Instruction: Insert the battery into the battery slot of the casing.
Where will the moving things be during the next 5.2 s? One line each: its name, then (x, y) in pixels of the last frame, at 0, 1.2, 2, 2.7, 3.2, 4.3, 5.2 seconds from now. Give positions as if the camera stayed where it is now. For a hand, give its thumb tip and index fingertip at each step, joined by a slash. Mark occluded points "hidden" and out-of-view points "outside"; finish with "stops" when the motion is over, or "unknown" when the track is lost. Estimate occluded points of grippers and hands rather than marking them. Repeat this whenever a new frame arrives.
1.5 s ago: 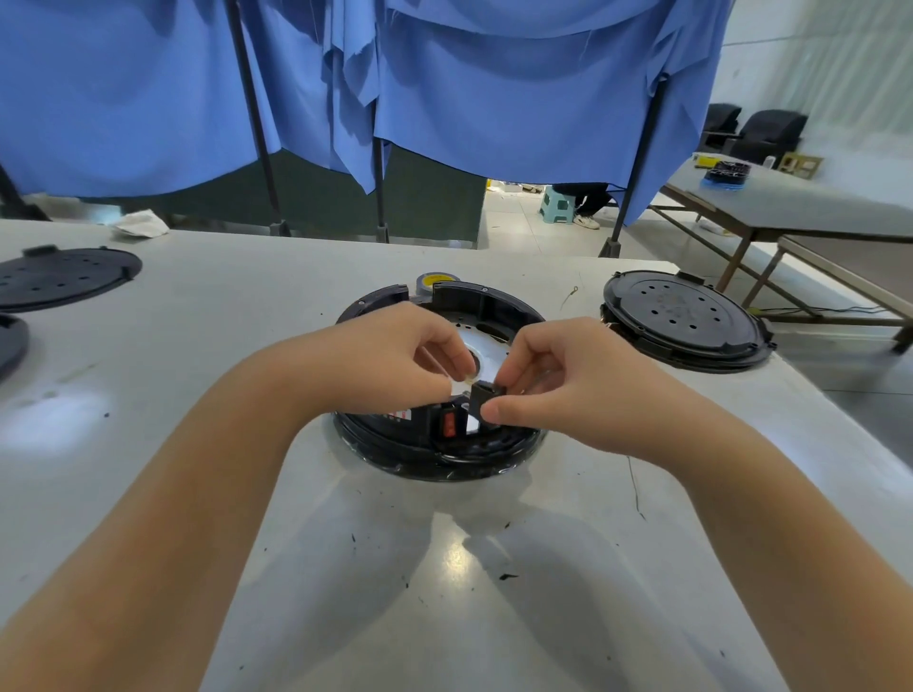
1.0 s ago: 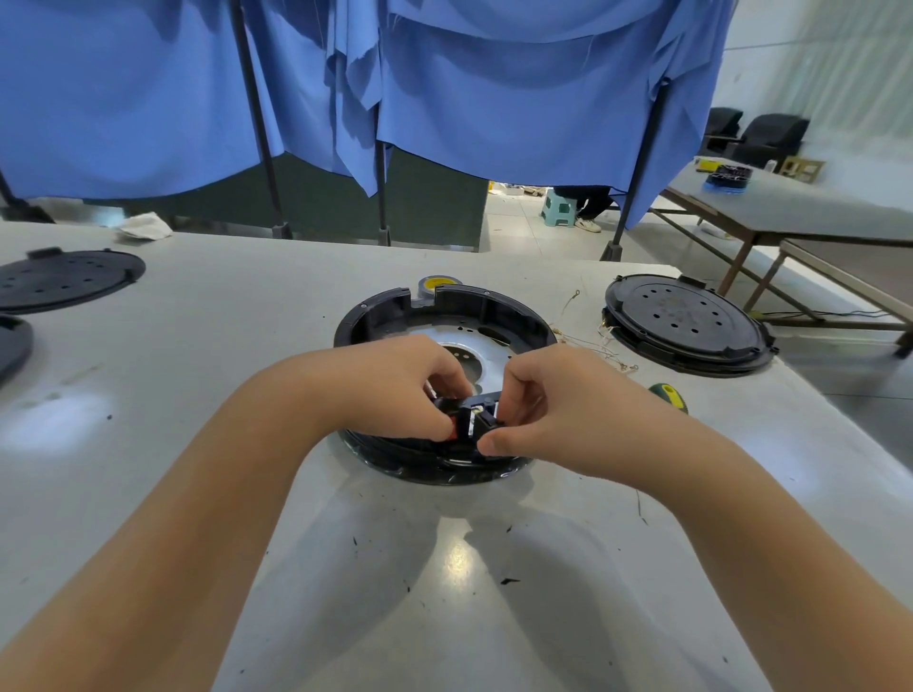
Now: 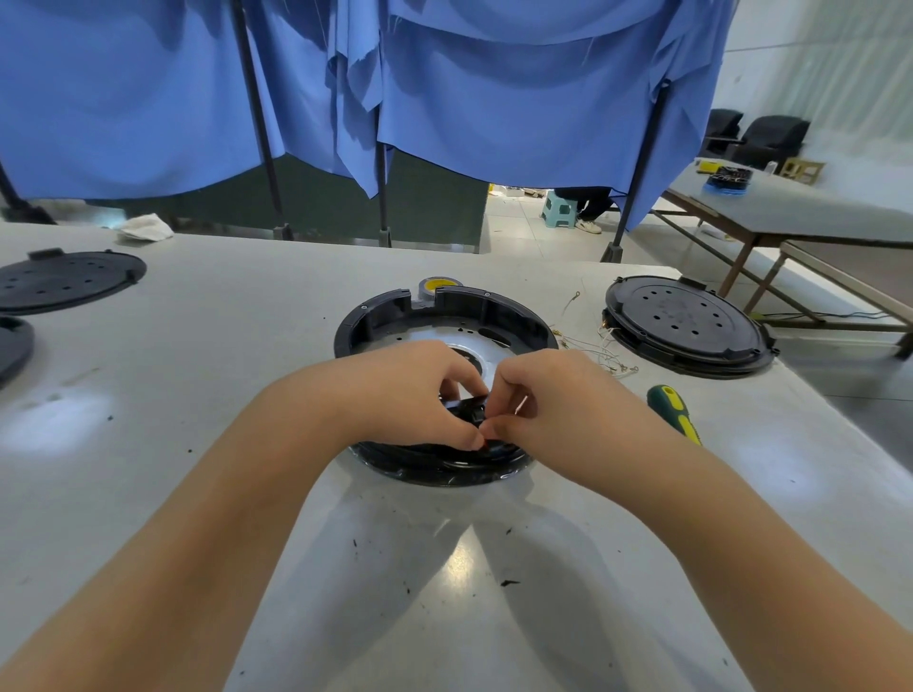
black and red switch-like battery: hidden hidden hidden hidden hidden (593, 411) (519, 365)
left hand: (491, 439)/(499, 399) (486, 414)/(504, 412) (472, 433)/(488, 413) (473, 429)/(485, 421) (479, 408)/(499, 400) (492, 410)/(509, 397) (544, 394)/(528, 365)
right hand: (479, 421)/(490, 421) (478, 418)/(488, 400) (483, 438)/(486, 398) (478, 429)/(485, 397) (479, 403)/(479, 398) (581, 416)/(584, 380) (523, 388)/(508, 341)

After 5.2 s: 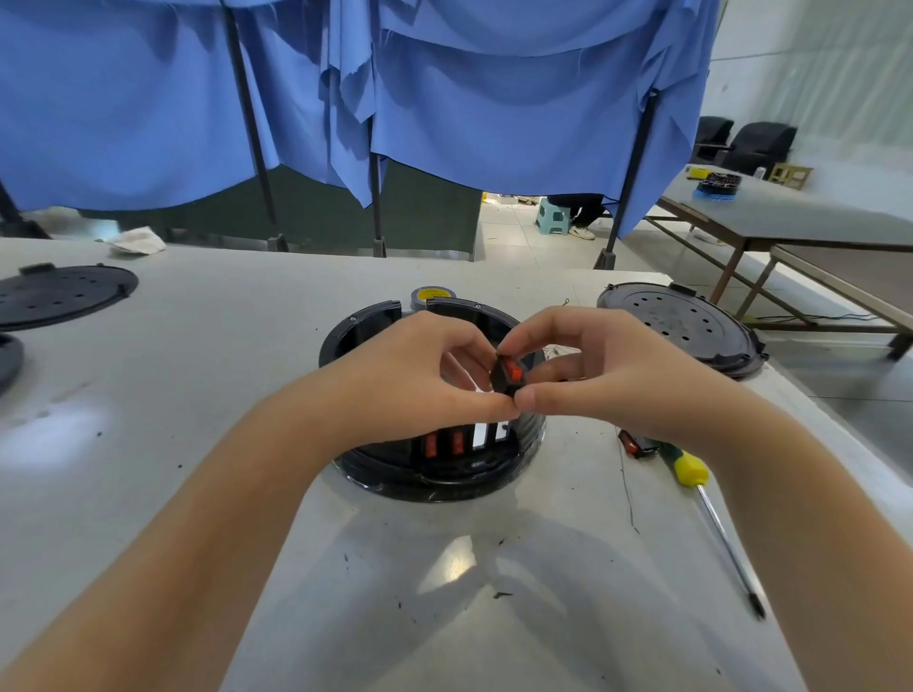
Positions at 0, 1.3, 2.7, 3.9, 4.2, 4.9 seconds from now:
black and red switch-like battery: (508, 375) (500, 439) (486, 441) stops
left hand: (532, 404)/(516, 375) (474, 455)/(485, 408) (493, 434)/(508, 411) (486, 428)/(504, 414) (485, 445)/(489, 424) (490, 428)/(490, 389)
right hand: (512, 399)/(496, 352) (497, 449)/(520, 427) (487, 429)/(491, 404) (489, 426)/(486, 400) (485, 445)/(482, 403) (485, 422)/(484, 402)

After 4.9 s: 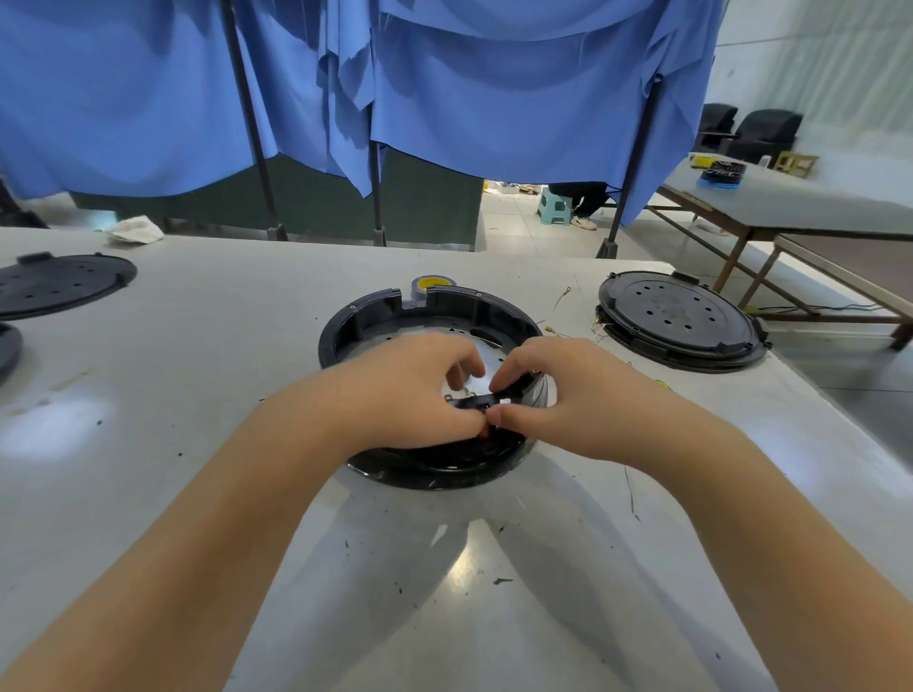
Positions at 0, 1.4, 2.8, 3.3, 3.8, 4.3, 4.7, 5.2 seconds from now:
black and red switch-like battery: (484, 428) hidden (463, 446) stops
black and red switch-like battery: hidden (638, 431) (499, 406) (491, 409) (502, 431) (494, 443) (489, 448) (499, 444)
left hand: (490, 415)/(491, 377) (494, 409)/(487, 405) (496, 408)/(505, 400) (492, 403)/(488, 386) (476, 416)/(491, 384) (477, 450)/(492, 416) (490, 455)/(494, 424) (504, 450)/(495, 421)
right hand: (485, 410)/(485, 390) (612, 395)/(590, 380) (497, 438)/(480, 390) (493, 420)/(482, 369) (500, 422)/(508, 410) (494, 437)/(507, 439) (486, 444)/(492, 448) (502, 439)/(501, 437)

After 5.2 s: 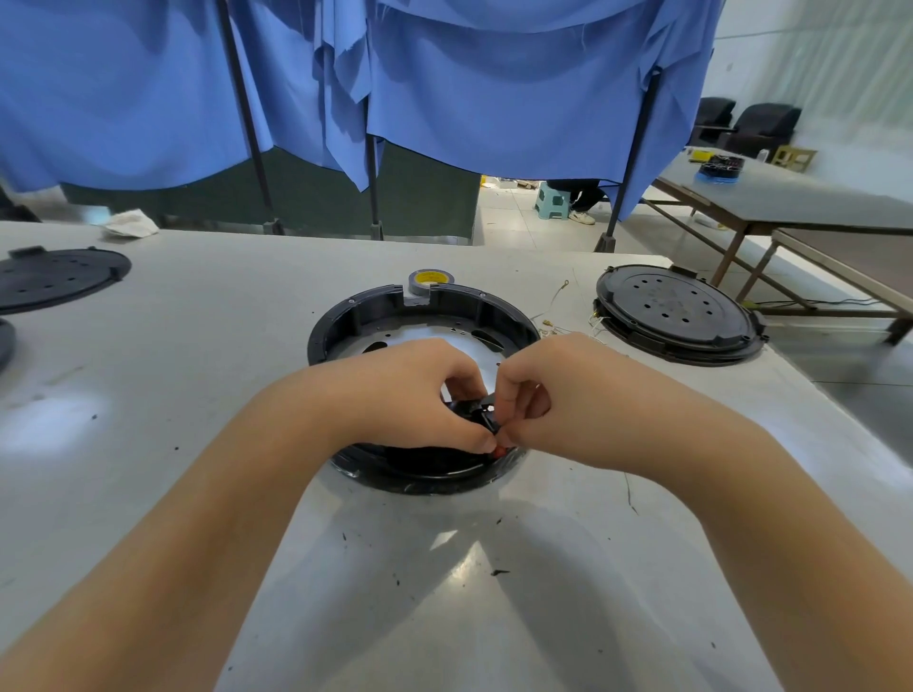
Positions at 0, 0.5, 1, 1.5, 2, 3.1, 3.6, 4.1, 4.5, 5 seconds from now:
round black casing: (424, 388) (423, 387) (425, 386) (426, 387) (426, 387) (426, 386) (423, 392) (414, 408) (416, 438) (430, 472)
black and red switch-like battery: (496, 437) (491, 431) (494, 428) (494, 428) (492, 424) (489, 420) (480, 441) (451, 464) stops
left hand: (501, 443)/(492, 414) (489, 421)/(505, 405) (494, 420)/(494, 404) (479, 407)/(486, 417) (489, 438)/(488, 400) (492, 432)/(496, 404) (494, 430)/(489, 413) (372, 343)/(346, 341) (314, 360)/(302, 347) (353, 348)/(372, 344)
right hand: (499, 432)/(498, 430) (492, 416)/(496, 417) (489, 416)/(484, 390) (485, 408)/(489, 394) (501, 434)/(475, 389) (488, 409)/(473, 386) (475, 406)/(469, 404) (522, 388)/(515, 412) (493, 420)/(508, 431) (523, 360)/(514, 331)

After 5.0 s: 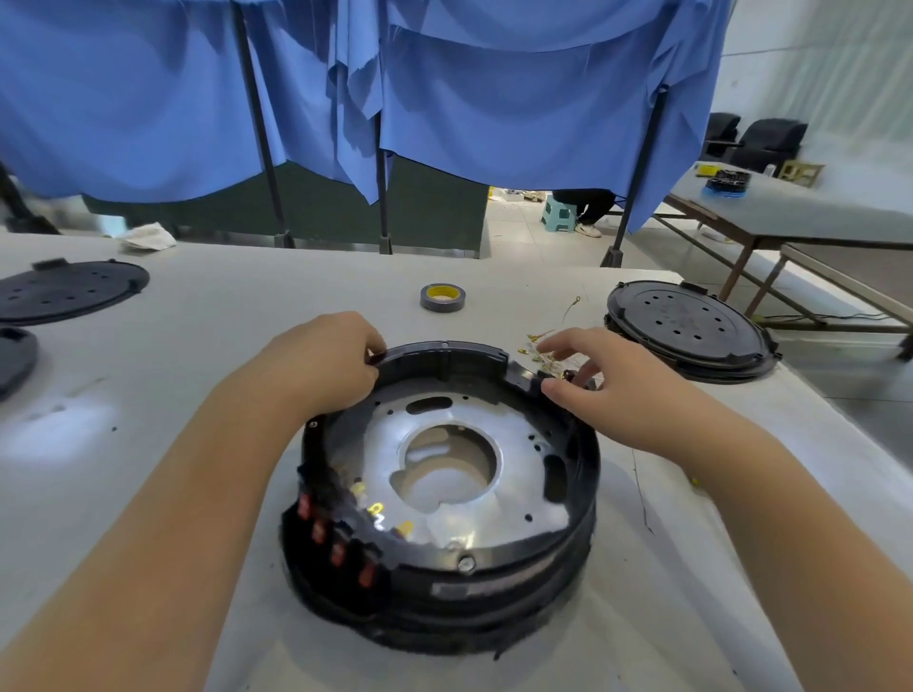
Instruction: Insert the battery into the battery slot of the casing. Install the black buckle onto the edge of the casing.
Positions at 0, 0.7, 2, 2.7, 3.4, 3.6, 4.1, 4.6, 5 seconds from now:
round black casing: (445, 489) (413, 512) (431, 415) (438, 426) (452, 446) stops
small black buckle: hidden hidden (579, 384) (584, 405) (591, 340) (567, 381) (550, 379) (549, 364) (552, 403)
left hand: (369, 363)/(387, 359) (627, 541)/(538, 495) (540, 431)/(531, 415) (546, 455)/(538, 431) (585, 465)/(570, 445) (568, 418)/(561, 408) (545, 404)/(547, 369) (546, 391)/(543, 357) (545, 391)/(547, 387)
right hand: (538, 378)/(529, 349) (530, 388)/(532, 389) (587, 369)/(563, 353) (573, 420)/(568, 403) (591, 385)/(589, 338) (589, 424)/(560, 372) (551, 438)/(551, 375) (552, 391)/(545, 357) (540, 432)/(536, 391)

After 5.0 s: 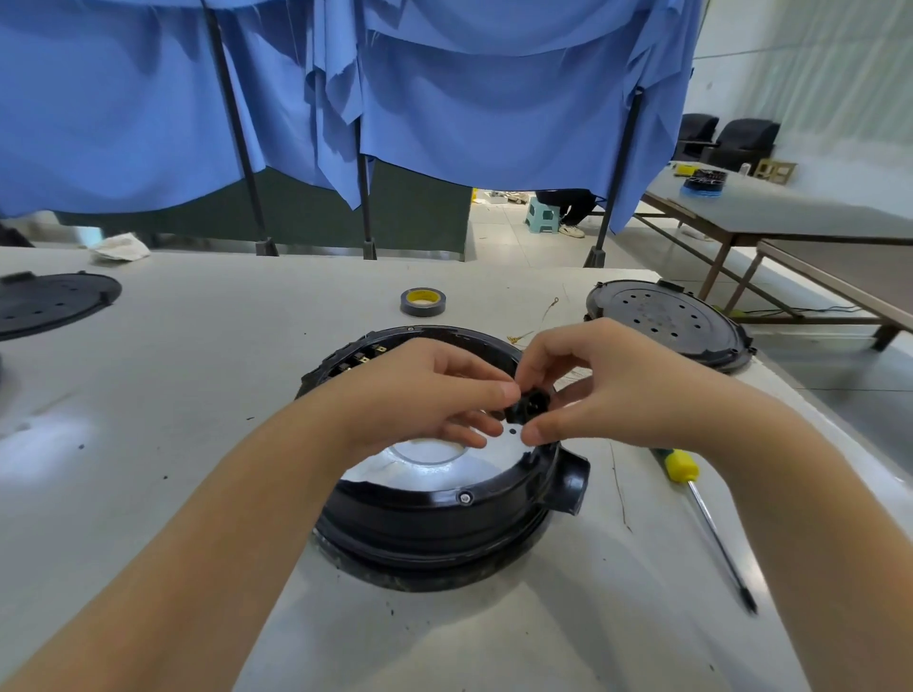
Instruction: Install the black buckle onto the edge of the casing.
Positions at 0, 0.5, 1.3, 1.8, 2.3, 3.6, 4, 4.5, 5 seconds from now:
small black buckle: (526, 405) (537, 426) (533, 416) (532, 417) (529, 419) (546, 420) (548, 424) stops
left hand: (519, 394)/(522, 390) (540, 427)/(541, 414) (535, 441)/(540, 406) (534, 443)/(538, 404) (532, 446)/(543, 410) (551, 414)/(542, 444) (549, 413)/(540, 442) (549, 413)/(530, 447) (547, 423)/(532, 445)
right hand: (515, 435)/(510, 394) (535, 437)/(516, 417) (537, 419)/(516, 395) (534, 422)/(514, 396) (524, 419)/(500, 389) (527, 389)/(522, 365) (521, 387)/(522, 366) (524, 390)/(521, 360) (522, 398)/(512, 361)

